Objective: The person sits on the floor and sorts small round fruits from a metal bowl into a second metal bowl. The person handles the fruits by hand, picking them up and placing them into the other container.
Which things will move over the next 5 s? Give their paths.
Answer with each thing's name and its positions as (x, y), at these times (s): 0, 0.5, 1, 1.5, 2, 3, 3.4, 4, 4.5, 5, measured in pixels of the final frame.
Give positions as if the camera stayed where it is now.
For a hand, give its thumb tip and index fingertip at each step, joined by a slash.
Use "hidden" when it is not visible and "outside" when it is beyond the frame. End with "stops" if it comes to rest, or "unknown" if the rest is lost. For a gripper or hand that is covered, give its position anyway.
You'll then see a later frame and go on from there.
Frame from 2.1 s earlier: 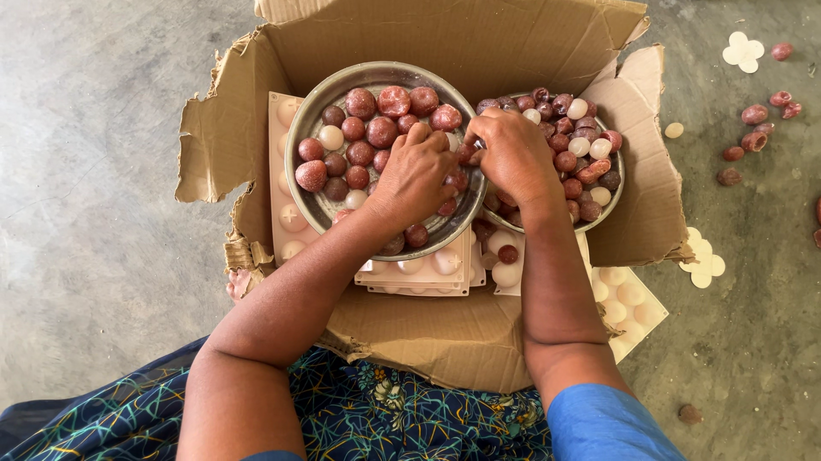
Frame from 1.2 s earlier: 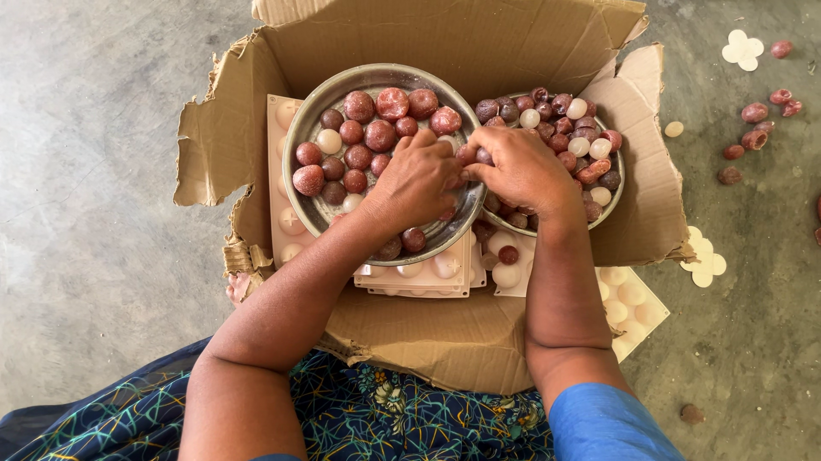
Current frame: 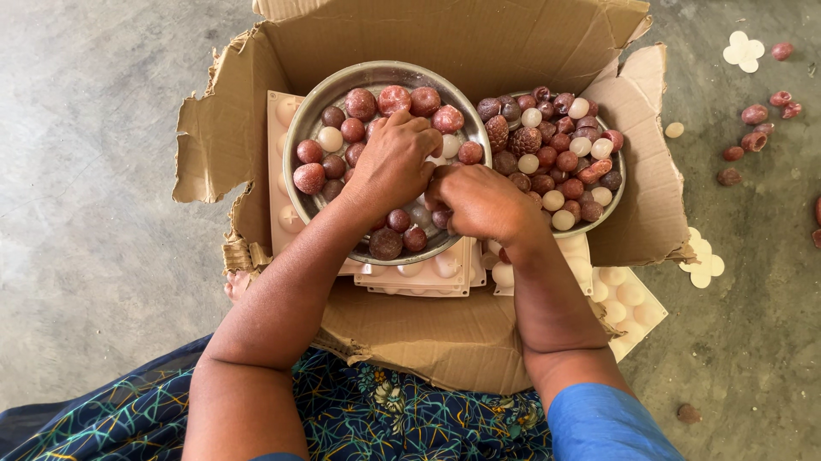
bright red ball: hidden hidden hidden hidden hidden (465, 153) (449, 148) (306, 104) (311, 123) (308, 123)
left hand: (428, 165)/(431, 155) (432, 160)/(437, 153) (434, 159)/(437, 148) (432, 157)/(432, 147) (431, 154)/(429, 146) (473, 179)/(488, 109) (445, 163)/(464, 132) (311, 111)/(318, 96) (308, 130)/(320, 117) (308, 127)/(314, 116)
right hand: (455, 221)/(437, 211) (509, 175)/(494, 154) (563, 144)/(552, 140) (558, 133)/(553, 142) (559, 138)/(554, 145) (469, 166)/(462, 136) (455, 160)/(446, 131) (469, 144)/(462, 117) stops

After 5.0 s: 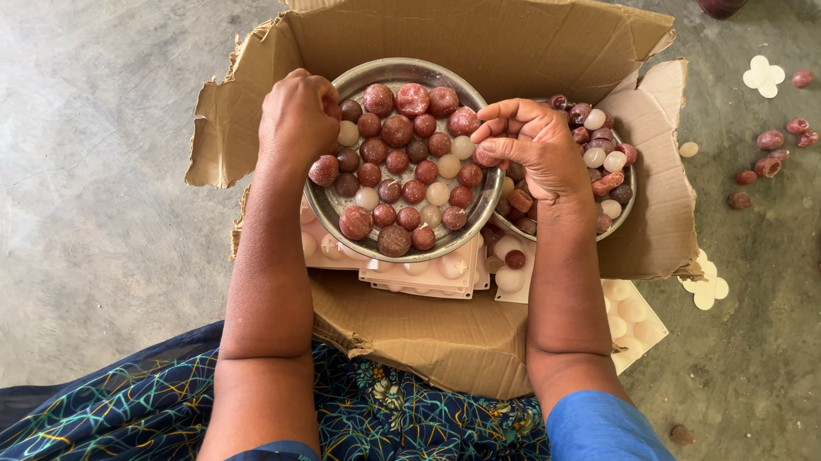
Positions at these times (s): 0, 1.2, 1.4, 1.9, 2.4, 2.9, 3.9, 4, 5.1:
dusky red ball: hidden (465, 121) (457, 133) (352, 83) (357, 84) stops
smooth red ball: hidden hidden hidden hidden hidden hidden (462, 123) (413, 88) (386, 73)
left hand: (326, 115)/(334, 104) (445, 144)/(445, 106) (457, 155)/(466, 113) (358, 94)/(345, 72) (359, 99)/(349, 70) (357, 90)/(346, 62) (462, 135)/(465, 107) (434, 101)/(436, 77) (389, 82)/(383, 59)
right hand: (487, 144)/(483, 116) (468, 135)/(479, 100) (467, 131)/(487, 99) (505, 110)/(516, 89) (598, 96)/(615, 78) (582, 152)/(575, 138) (461, 142)/(476, 112) (478, 129)/(496, 100) (568, 133)/(570, 116)

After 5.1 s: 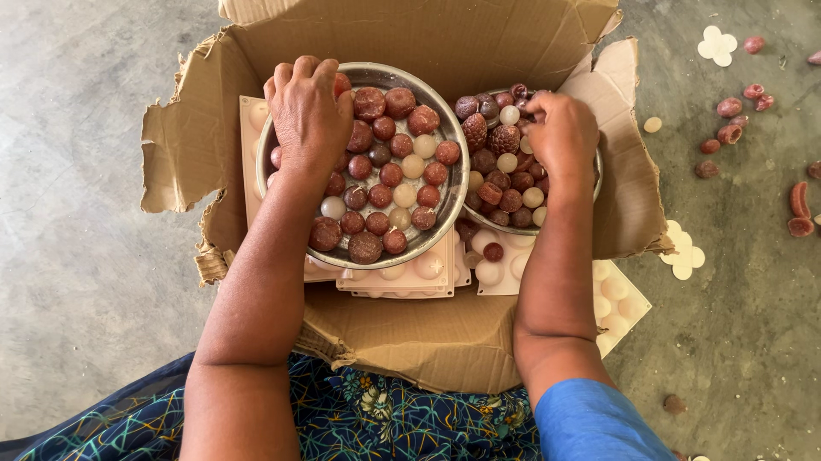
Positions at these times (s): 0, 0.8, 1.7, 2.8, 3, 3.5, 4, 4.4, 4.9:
white ball: hidden (473, 120) (402, 123) stops
white ball: (507, 163) (507, 163) (507, 163) (473, 126) (423, 147) (402, 158) stops
left hand: (344, 93)/(335, 71) (398, 100)/(398, 92) (396, 125)/(406, 109) (403, 130)/(412, 105) (402, 126)/(414, 106) (392, 118)/(406, 97) (392, 120)/(401, 102) stops
right hand: (530, 126)/(530, 110) (470, 113)/(477, 108) (492, 94)/(499, 96) (464, 136)/(477, 127) (419, 155)/(426, 133) (404, 169)/(407, 143) (518, 125)/(525, 107) (498, 123)/(507, 101) (507, 114)/(513, 99)

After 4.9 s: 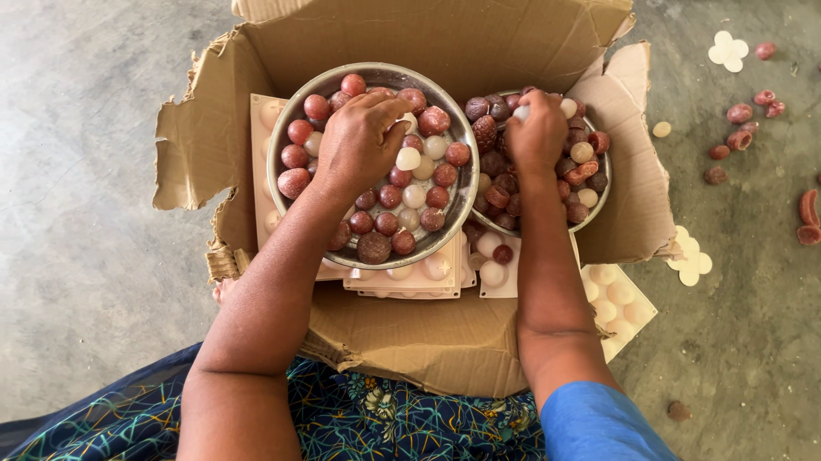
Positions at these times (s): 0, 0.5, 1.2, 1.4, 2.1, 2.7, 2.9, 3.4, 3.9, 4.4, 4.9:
white ball: (521, 114) (438, 178) (432, 182) stops
white ball: (581, 152) (581, 152) hidden hidden (431, 164) (380, 184) (380, 182) (380, 181) (385, 176) stops
left hand: (403, 126)/(411, 103) (408, 126)/(415, 102) (404, 125)/(411, 108) (405, 124)/(412, 102) (398, 117)/(406, 101) (378, 105)/(387, 92) (379, 107)/(389, 95) (380, 108)/(389, 95) stops
right hand: (517, 116)/(523, 100) (436, 182)/(434, 162) (573, 130)/(584, 120) (579, 147)/(589, 145) (435, 164)/(436, 152) (387, 192)/(375, 175) (384, 190)/(374, 173) (387, 191)/(369, 173) (486, 124)/(485, 102) (491, 171)/(491, 161) (479, 157)/(483, 157)

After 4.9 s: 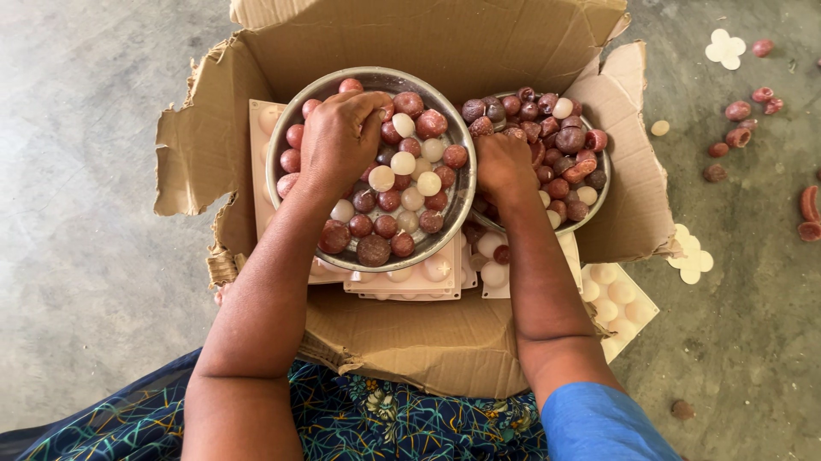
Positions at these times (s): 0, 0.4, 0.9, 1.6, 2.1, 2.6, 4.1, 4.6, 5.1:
cream teardrop-shaped piece: hidden hidden (494, 150) (418, 237) (426, 241) stops
hollow red piece: hidden hidden hidden hidden hidden hidden (450, 166) (463, 175) (453, 183)
hollow dark purple piece: hidden hidden hidden hidden hidden hidden (436, 156) (409, 140) hidden
left hand: (380, 112)/(386, 100) (376, 114)/(386, 102) (378, 112)/(384, 99) (384, 113)/(388, 104) (386, 116)/(392, 104) (390, 119)/(395, 105) (440, 153)/(452, 139) (405, 125)/(421, 116) (434, 170)/(447, 145)
right hand: (476, 157)/(480, 158) (487, 167)/(486, 164) (488, 156)/(500, 140) (432, 247)/(420, 223) (520, 171)/(521, 148) (493, 189)/(498, 172) (455, 188)/(463, 144) (470, 189)/(463, 162) (472, 177)/(468, 149)

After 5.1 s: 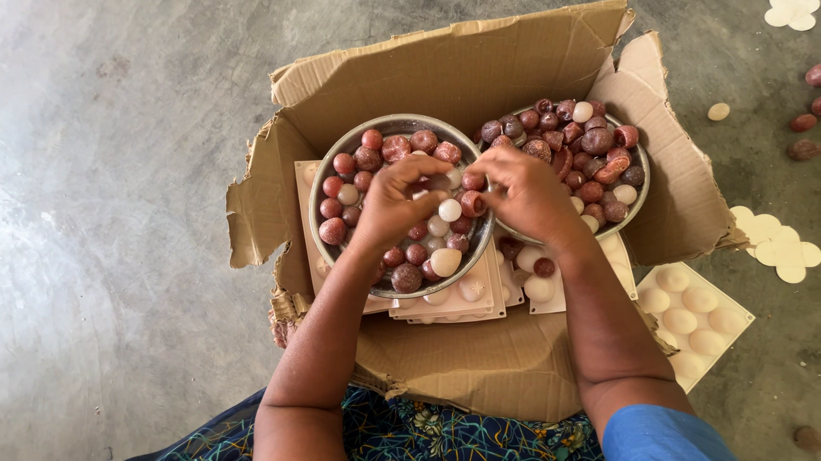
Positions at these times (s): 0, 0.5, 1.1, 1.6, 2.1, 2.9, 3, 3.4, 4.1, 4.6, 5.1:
left hand: (443, 196)/(450, 171) (474, 233)/(490, 222) (462, 200)/(477, 199) (432, 185)/(442, 170) (455, 233)/(466, 194) (440, 233)/(447, 224) (441, 229)/(449, 218) (443, 212)/(450, 196) (447, 200)/(449, 177) (446, 201)/(448, 180) (468, 222)/(475, 164)
right hand: (477, 195)/(467, 171) (529, 153)/(531, 134) (556, 207)/(551, 200) (527, 193)/(530, 183) (457, 207)/(460, 192) (576, 188)/(564, 177) (576, 191)/(568, 180) (571, 182)/(569, 174) (548, 180)/(545, 169) (536, 194)/(548, 182) (460, 194)/(470, 168)

